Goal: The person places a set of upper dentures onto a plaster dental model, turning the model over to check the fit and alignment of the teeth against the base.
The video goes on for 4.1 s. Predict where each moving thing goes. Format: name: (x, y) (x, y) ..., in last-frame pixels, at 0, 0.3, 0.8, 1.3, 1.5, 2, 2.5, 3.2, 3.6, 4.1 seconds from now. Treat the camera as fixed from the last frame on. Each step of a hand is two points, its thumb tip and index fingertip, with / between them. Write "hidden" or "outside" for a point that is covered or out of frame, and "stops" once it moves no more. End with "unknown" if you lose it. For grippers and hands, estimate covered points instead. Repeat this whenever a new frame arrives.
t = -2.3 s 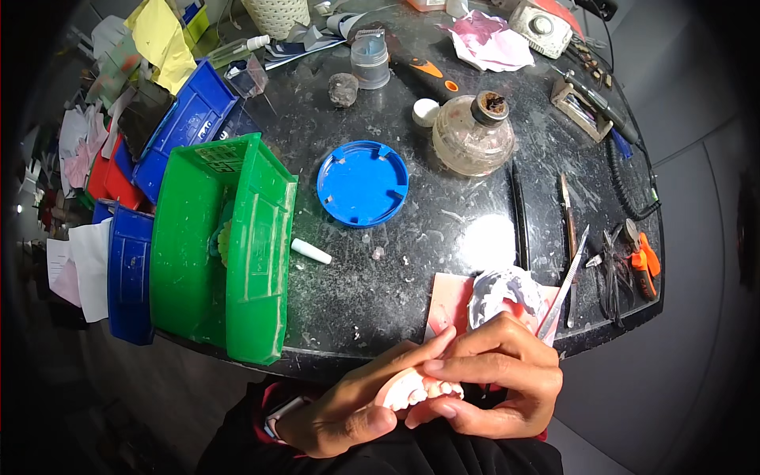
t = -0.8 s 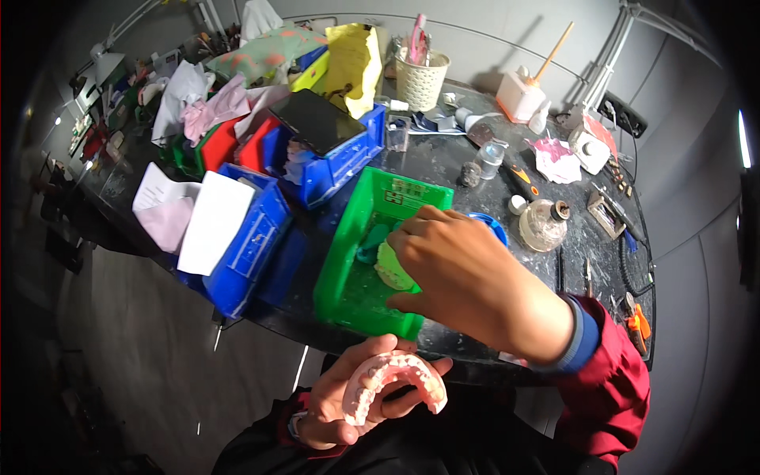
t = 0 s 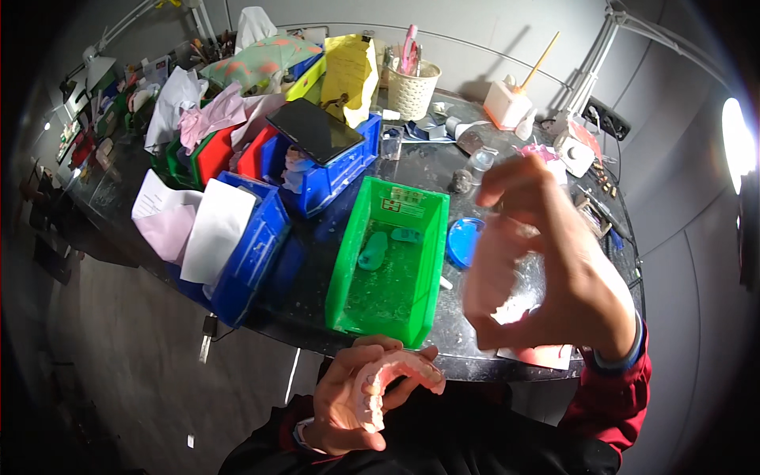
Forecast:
horseshoe-shaped dental cast with pink wax denture: (389, 378) (444, 369) (499, 349) (515, 346) (521, 344) (520, 346) (518, 356) (512, 349) (528, 352) (528, 358)
pink plaster dental model with handwriting on its base: (499, 273) (568, 349) (553, 331) (550, 330) (549, 332) (547, 332) (533, 337) (538, 344) (510, 333) (512, 332)
left hand: (376, 451)/(378, 340) (467, 423)/(439, 338) (521, 402)/(501, 326) (531, 389)/(519, 324) (532, 385)/(533, 327) (532, 383)/(534, 327) (515, 380)/(526, 365) (524, 383)/(523, 329) (528, 383)/(499, 319) (504, 348)/(499, 323)
right hand: (491, 310)/(496, 212) (562, 379)/(555, 325) (595, 326)/(567, 305) (546, 361)/(554, 309) (557, 354)/(547, 310) (555, 370)/(541, 306) (494, 380)/(543, 308) (517, 386)/(543, 309) (493, 367)/(535, 351) (509, 367)/(538, 358)

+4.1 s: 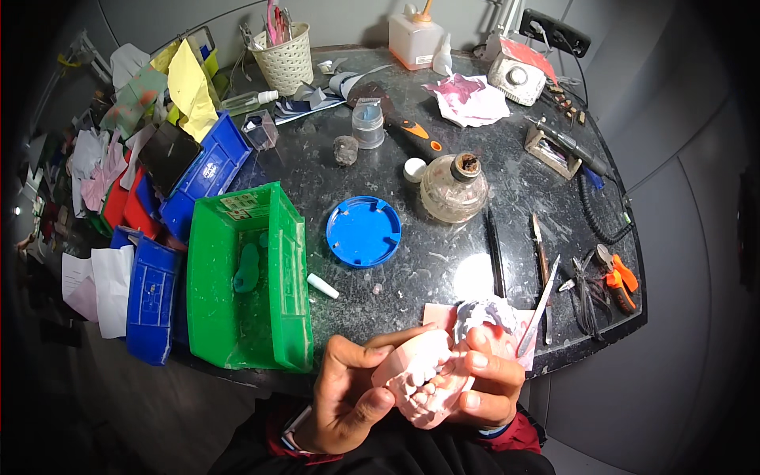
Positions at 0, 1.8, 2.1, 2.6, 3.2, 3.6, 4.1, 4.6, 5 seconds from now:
horseshoe-shaped dental cast with pink wax denture: (437, 398) (435, 427) (431, 424) (426, 423) (357, 444) (352, 435) (369, 435) (375, 437) (375, 438)
pink plaster dental model with handwriting on its base: (412, 362) (418, 391) (416, 391) (417, 388) (409, 417) (405, 415) (420, 412) stops
left hand: (388, 392)/(382, 356) (415, 440)/(395, 382) (409, 439)/(395, 374) (417, 414)/(401, 370) (363, 454)/(381, 373) (371, 429)/(380, 373) (392, 421)/(396, 373) (400, 437)/(398, 373) (399, 424)/(399, 373)
right hand: (427, 395)/(448, 402) (420, 447)/(475, 409) (404, 444)/(437, 356) (400, 429)/(430, 367) (431, 435)/(441, 401) (417, 433)/(438, 416) (447, 431)/(460, 403) stops

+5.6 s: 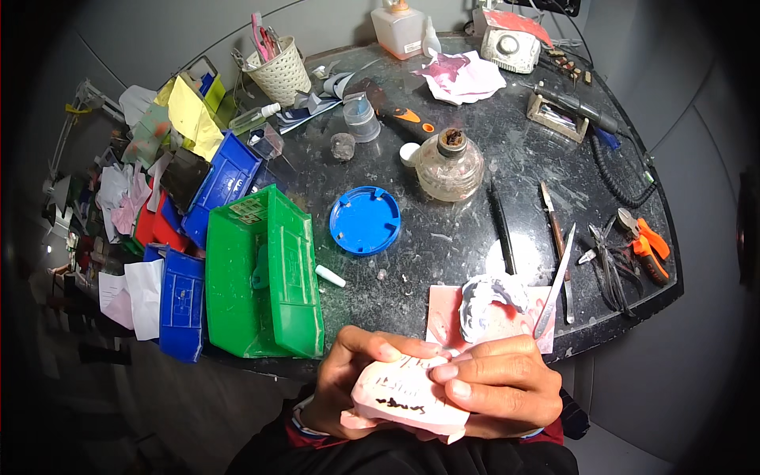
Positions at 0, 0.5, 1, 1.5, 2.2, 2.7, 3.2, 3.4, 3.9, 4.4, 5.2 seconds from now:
horseshoe-shaped dental cast with pink wax denture: (356, 420) (433, 383) (428, 365) (416, 366) (450, 350) (438, 359) (469, 380) (464, 383) (447, 384) (433, 375) (420, 376)
pink plaster dental model with handwriting on its base: (407, 395) (412, 342) (396, 345) (384, 346) (396, 347) (322, 333) (389, 297) stops
left hand: (372, 434)/(380, 355) (443, 380)/(378, 333) (440, 372)/(373, 324) (434, 375)/(355, 323) (425, 413)/(403, 368) (324, 393)/(283, 315) (413, 318)/(402, 283) (418, 347)/(385, 285) (455, 415)/(414, 337) (451, 407)/(396, 362) (449, 404)/(390, 369)
right hand: (436, 413)/(443, 382) (414, 430)/(478, 347) (399, 407)/(439, 345) (384, 412)/(427, 349) (418, 382)/(440, 336) (445, 381)/(441, 327) (495, 388)/(454, 339) (489, 382)/(444, 341) (512, 354)/(473, 322) (443, 389)/(454, 351) (435, 384)/(440, 364)

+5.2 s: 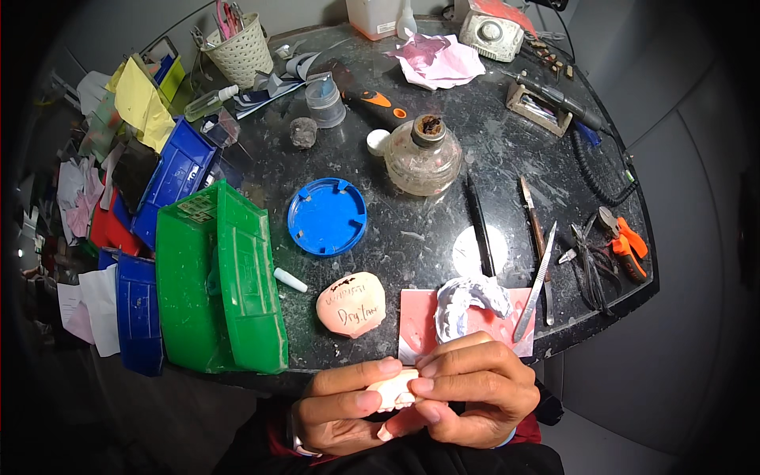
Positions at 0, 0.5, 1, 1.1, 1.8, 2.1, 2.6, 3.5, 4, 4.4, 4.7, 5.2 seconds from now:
horseshoe-shaped dental cast with pink wax denture: (398, 395) (400, 396) (394, 400) (393, 400) (392, 399) (394, 375) (381, 387) (379, 398) (380, 399) stops
left hand: (430, 418)/(364, 392) (424, 403)/(361, 397) (425, 406)/(355, 404) (429, 408)/(358, 403) (416, 407)/(344, 395) (418, 400)/(350, 331) (362, 408)/(367, 324) (372, 418)/(384, 354) (381, 415)/(386, 346) (381, 417)/(387, 353) (380, 417)/(387, 355) (385, 425)/(391, 364)
right hand: (414, 403)/(419, 384) (406, 410)/(421, 377) (400, 411)/(414, 391) (399, 413)/(413, 393) (389, 425)/(428, 372) (414, 403)/(433, 340) (398, 423)/(420, 376) (402, 410)/(399, 394) (403, 412)/(404, 391) (397, 409)/(405, 391) (396, 412)/(400, 391) (394, 422)/(401, 408)

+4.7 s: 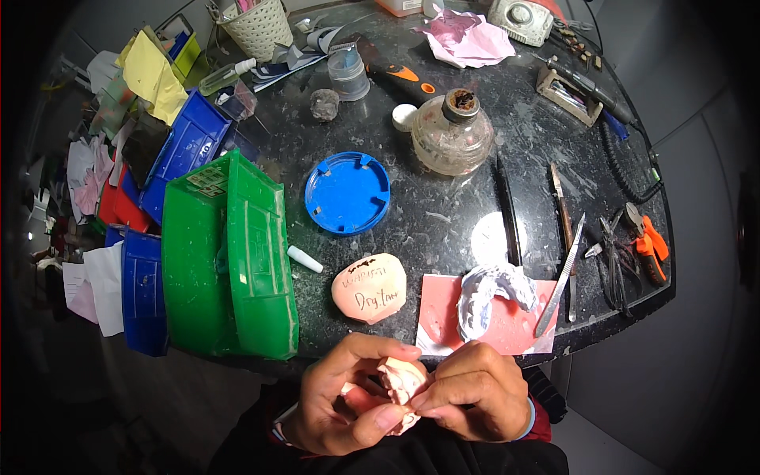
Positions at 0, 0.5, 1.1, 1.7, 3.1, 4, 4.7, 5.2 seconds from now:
horseshoe-shaped dental cast with pink wax denture: (395, 393) (397, 398) (397, 400) (400, 398) (404, 354) (393, 361) (397, 368) (398, 366)
left hand: (393, 414)/(405, 347) (398, 422)/(409, 357) (401, 422)/(412, 354) (396, 417)/(411, 350) (438, 386)/(378, 325) (434, 389)/(362, 352) (443, 397)/(370, 358) (443, 395)/(370, 355)
right hand: (409, 407)/(416, 386) (407, 419)/(416, 405) (423, 417)/(426, 401) (428, 417)/(428, 399) (420, 376)/(444, 346) (415, 372)/(416, 352) (422, 373)/(428, 350) (423, 375)/(429, 353)

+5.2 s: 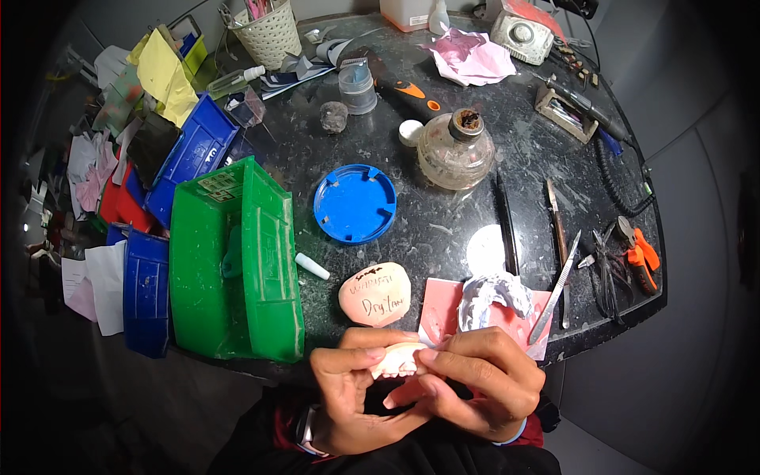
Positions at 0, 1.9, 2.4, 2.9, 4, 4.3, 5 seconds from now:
horseshoe-shaped dental cast with pink wax denture: (401, 367) (399, 380) (403, 386) (401, 385) (404, 393) stops
left hand: (443, 395)/(377, 356) (418, 413)/(378, 325) (397, 396)/(402, 336) (400, 400)/(397, 339) (406, 406)/(407, 350) stops
right hand: (424, 376)/(431, 353) (431, 392)/(436, 360) (429, 391)/(426, 374) (426, 395)/(420, 377) (438, 398)/(430, 390) (428, 398)/(427, 383) (426, 400)/(431, 389)

